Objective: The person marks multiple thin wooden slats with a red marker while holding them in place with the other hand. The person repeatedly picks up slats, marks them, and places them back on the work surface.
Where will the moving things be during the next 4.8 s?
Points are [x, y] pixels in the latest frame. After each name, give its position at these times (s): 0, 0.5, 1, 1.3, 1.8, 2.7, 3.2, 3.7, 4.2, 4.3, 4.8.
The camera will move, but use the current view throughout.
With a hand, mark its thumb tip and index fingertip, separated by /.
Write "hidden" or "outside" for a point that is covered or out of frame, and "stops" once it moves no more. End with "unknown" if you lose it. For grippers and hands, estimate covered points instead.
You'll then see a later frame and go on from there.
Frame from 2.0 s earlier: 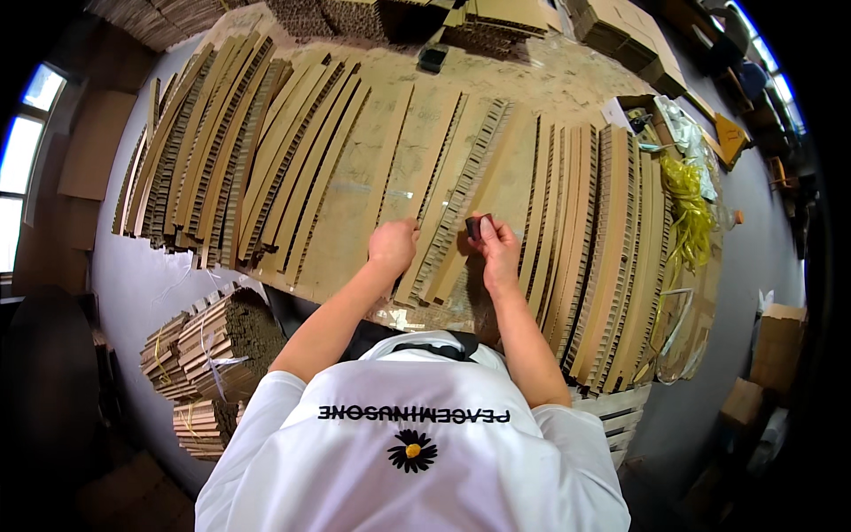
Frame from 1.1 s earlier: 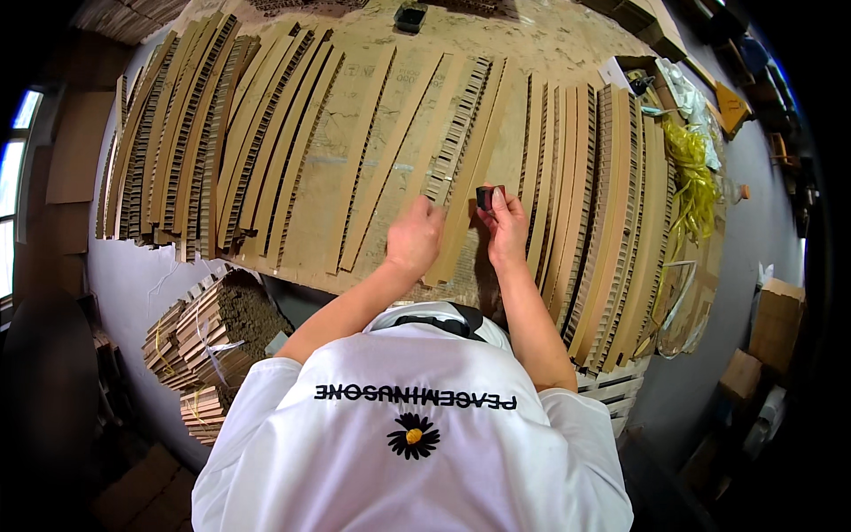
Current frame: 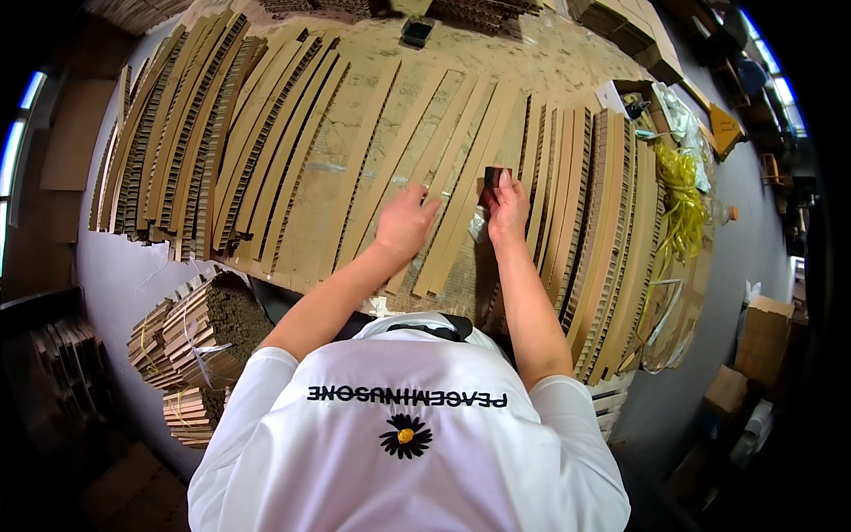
red and black hand stamp: [495, 178] [464, 185] [443, 177] [417, 174] [444, 104] [427, 37] [431, 76] [434, 63] [369, 125] [375, 131] [367, 139]
honeycomb cardboard strip: [352, 166] [352, 166] [372, 155] [348, 158] [341, 158] [358, 167] stops
honeycomb cardboard strip: [387, 165] [387, 165] [387, 166] [363, 170] [356, 164] [362, 177] stops
honeycomb cardboard strip: [418, 176] [409, 178] [372, 166] [372, 166] [354, 156] [379, 193] stops
honeycomb cardboard strip: [440, 184] [424, 185] [381, 171] [381, 171] [363, 158] [383, 196] stops
honeycomb cardboard strip: [464, 189] [464, 189] [464, 189] [464, 189] [373, 163] [398, 205] stops
left hand: [433, 217]/[436, 203] [430, 231]/[424, 211] [374, 180]/[361, 161] [353, 180]/[336, 160] [398, 232]/[351, 186] [394, 245]/[346, 203] [395, 239]/[343, 197] [382, 246]/[337, 200] [390, 247]/[350, 196] [391, 248]/[352, 197] [388, 236]/[350, 202]
right hand: [505, 170]/[500, 176] [472, 177]/[467, 185] [451, 167]/[450, 177] [423, 162]/[422, 172] [447, 96]/[448, 105] [422, 39]/[433, 39] [434, 69]/[428, 67] [439, 60]/[436, 57] [374, 128]/[368, 119] [378, 134]/[370, 124] [371, 144]/[363, 132]

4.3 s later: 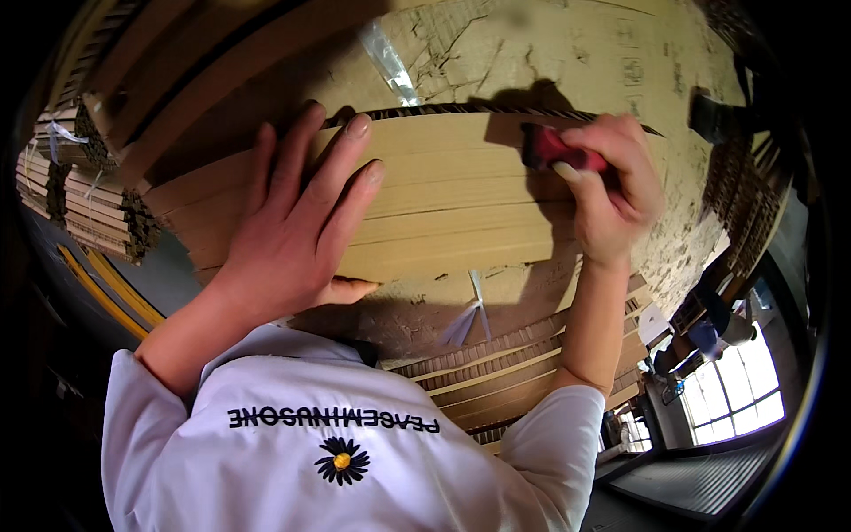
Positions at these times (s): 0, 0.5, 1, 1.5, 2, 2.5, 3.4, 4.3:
red and black hand stamp: [556, 149] [534, 148] [533, 148] [531, 141] [696, 174] [553, 181] [550, 174] [558, 206]
left hand: [354, 278]/[377, 173] [366, 272]/[362, 175] [370, 274]/[363, 179] [366, 273]/[361, 179] [345, 273]/[370, 189] [347, 276]/[372, 192] [348, 277]/[371, 196] [350, 274]/[370, 186]
right hand: [549, 159]/[569, 133] [526, 169]/[547, 129] [526, 165]/[544, 129] [527, 159]/[545, 122] [692, 200]/[697, 161] [546, 200]/[561, 172] [555, 187]/[560, 161] [557, 220]/[567, 198]

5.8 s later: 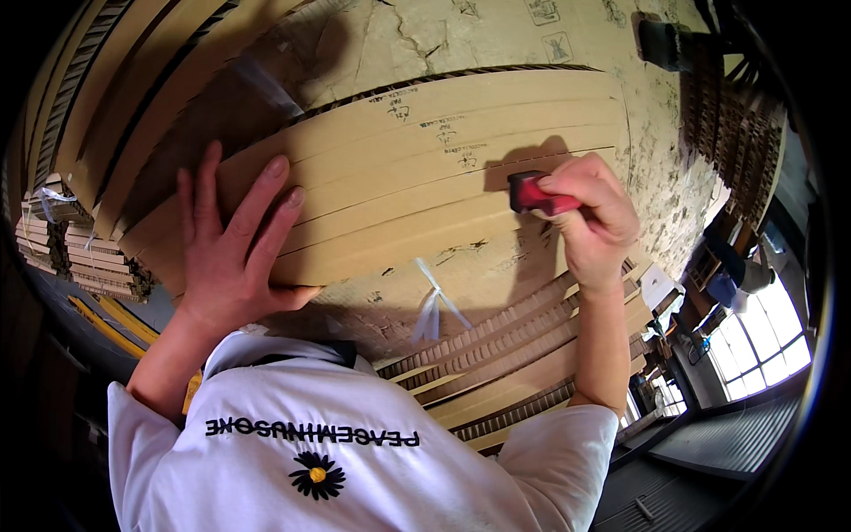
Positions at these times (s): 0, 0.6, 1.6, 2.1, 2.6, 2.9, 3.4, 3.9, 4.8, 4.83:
red and black hand stamp: [536, 194] hidden [519, 189] [517, 221] [512, 217] [512, 216] [509, 214] [528, 231] [521, 231] [521, 232]

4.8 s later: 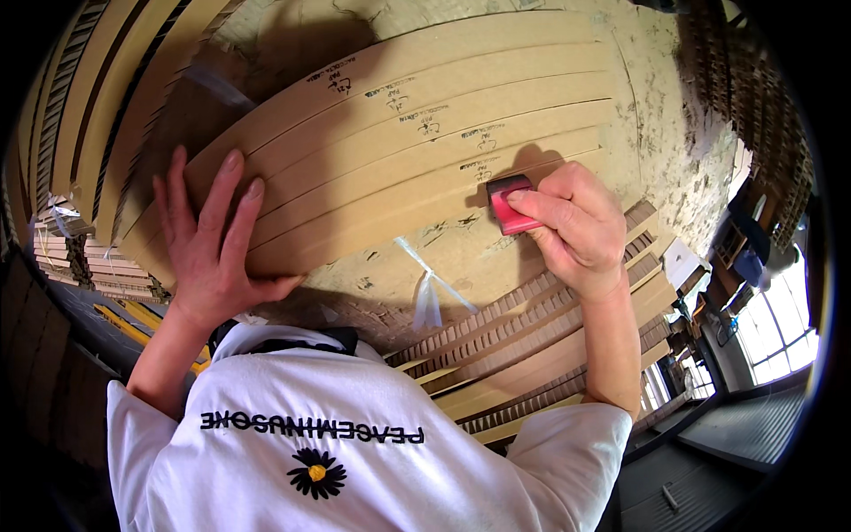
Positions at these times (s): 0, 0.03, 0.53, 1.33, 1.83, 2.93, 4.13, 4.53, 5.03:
red and black hand stamp: [512, 203] [512, 204] [510, 205] [360, 256] [222, 177] [444, 363] [376, 285] [385, 313] [439, 304]
honeycomb cardboard strip: [319, 96] [319, 96] [319, 96] [252, 141] [86, 69] hidden hidden hidden hidden
honeycomb cardboard strip: [334, 126] [334, 126] [334, 126] [266, 163] [86, 90] hidden hidden hidden hidden
honeycomb cardboard strip: [347, 161] [347, 161] [347, 161] [287, 174] [112, 92] hidden hidden hidden hidden
honeycomb cardboard strip: [360, 194] [360, 194] [360, 194] [304, 193] [121, 112] hidden hidden hidden hidden
honeycomb cardboard strip: [374, 227] [374, 227] [374, 227] [319, 215] [138, 130] hidden hidden hidden hidden
honeycomb cardboard strip: hidden hidden hidden hidden hidden [481, 494] [304, 334] [356, 441] [425, 472]
honeycomb cardboard strip: hidden hidden hidden hidden hidden [505, 420] [380, 297] [380, 297] [419, 230]
honeycomb cardboard strip: hidden hidden hidden hidden hidden [516, 315] [400, 153] [400, 153] [404, 171]
left hand: [280, 263]/[261, 184] [281, 263]/[261, 183] [287, 263]/[255, 181] [277, 190]/[225, 103] unknown
right hand: [516, 218]/[517, 196] [519, 217]/[518, 197] [527, 210]/[520, 198] [383, 275]/[391, 220] [243, 193]/[254, 93] [455, 372]/[465, 352] [400, 298]/[398, 266] [414, 335]/[409, 296] [455, 313]/[452, 294]

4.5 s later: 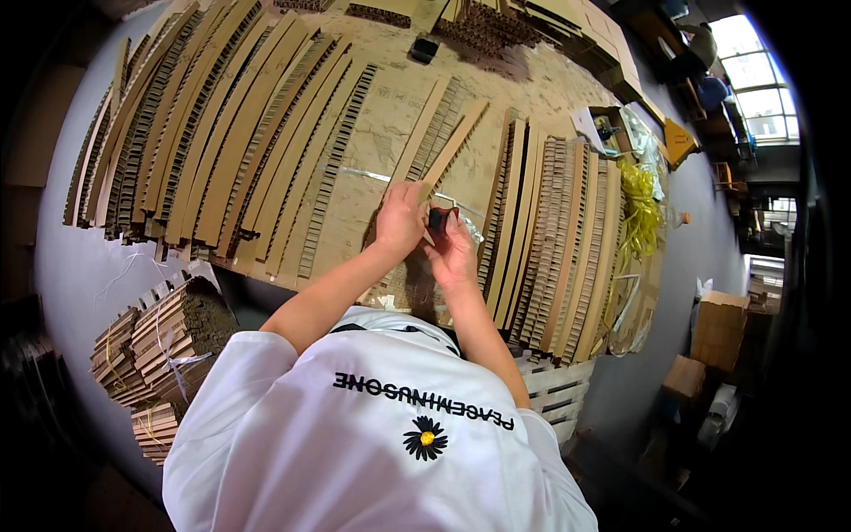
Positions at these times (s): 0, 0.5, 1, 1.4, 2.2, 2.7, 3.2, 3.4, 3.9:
red and black hand stamp: [437, 219] [471, 225] [455, 224] [453, 224] [426, 187] [525, 261] [520, 277] [522, 283] [496, 266]
honeycomb cardboard strip: [425, 189] [466, 195] stops
honeycomb cardboard strip: [415, 173] [426, 183] [430, 183] [430, 183] [405, 167] [389, 169] stops
honeycomb cardboard strip: hidden hidden hidden hidden [505, 201] [497, 211] [489, 212] [440, 203] [410, 179]
left hand: [422, 206]/[422, 187] [406, 232]/[406, 221] [391, 222]/[390, 212] [401, 219]/[406, 199] [378, 201]/[372, 180] [493, 243]/[479, 211] [492, 242]/[495, 219] [454, 220]/[457, 197] [454, 220]/[458, 211]
right hand: [454, 215]/[442, 208] [479, 220]/[473, 217] [465, 219]/[457, 217] [461, 219]/[454, 217] [435, 183]/[432, 181] [539, 261]/[534, 256] [533, 278]/[525, 270] [534, 285]/[527, 277] [507, 265]/[503, 260]

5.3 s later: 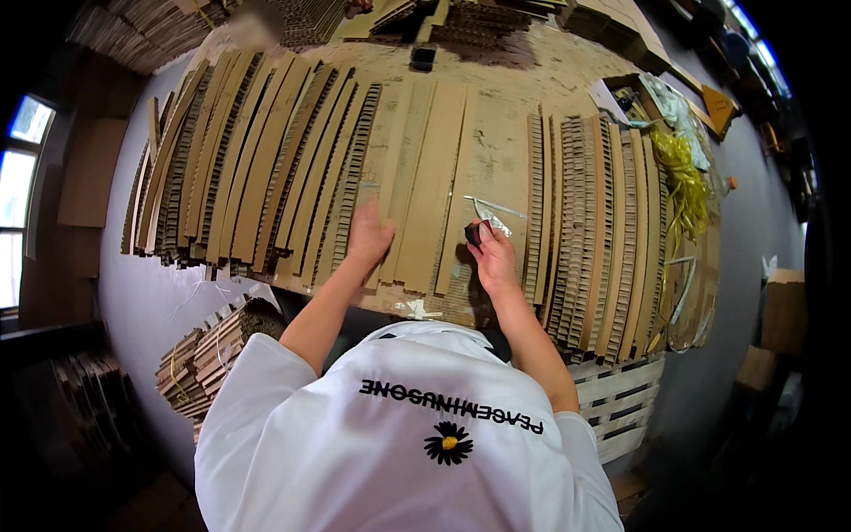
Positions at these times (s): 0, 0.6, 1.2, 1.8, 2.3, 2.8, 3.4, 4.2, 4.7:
red and black hand stamp: [475, 234] [459, 231] [495, 241] [550, 271] [566, 279] [561, 285] [571, 291] [545, 260] [534, 251]
honeycomb cardboard strip: [535, 207] [535, 207] [535, 207] [533, 216] [530, 218] [470, 193] stops
honeycomb cardboard strip: [547, 210] [547, 210] [547, 210] [547, 210] [547, 210] [547, 210] [519, 210] [479, 197] [479, 197]
honeycomb cardboard strip: hidden hidden hidden hidden [559, 218] [559, 218] [559, 218] [542, 222] [516, 220]
left hand: [390, 221]/[382, 194] [389, 213]/[372, 188] [381, 206]/[380, 185] [534, 256]/[520, 240] [530, 243]/[522, 219] [515, 235]/[511, 232] [507, 244]/[492, 245] [528, 244]/[515, 236] [506, 238]/[484, 228]
right hand: [483, 228]/[479, 223] [463, 223]/[462, 223] [502, 238]/[506, 227] [561, 264]/[555, 259] [578, 273]/[569, 262] [574, 282]/[566, 271] [581, 287]/[575, 282] [555, 255]/[550, 254] [547, 246]/[539, 243]

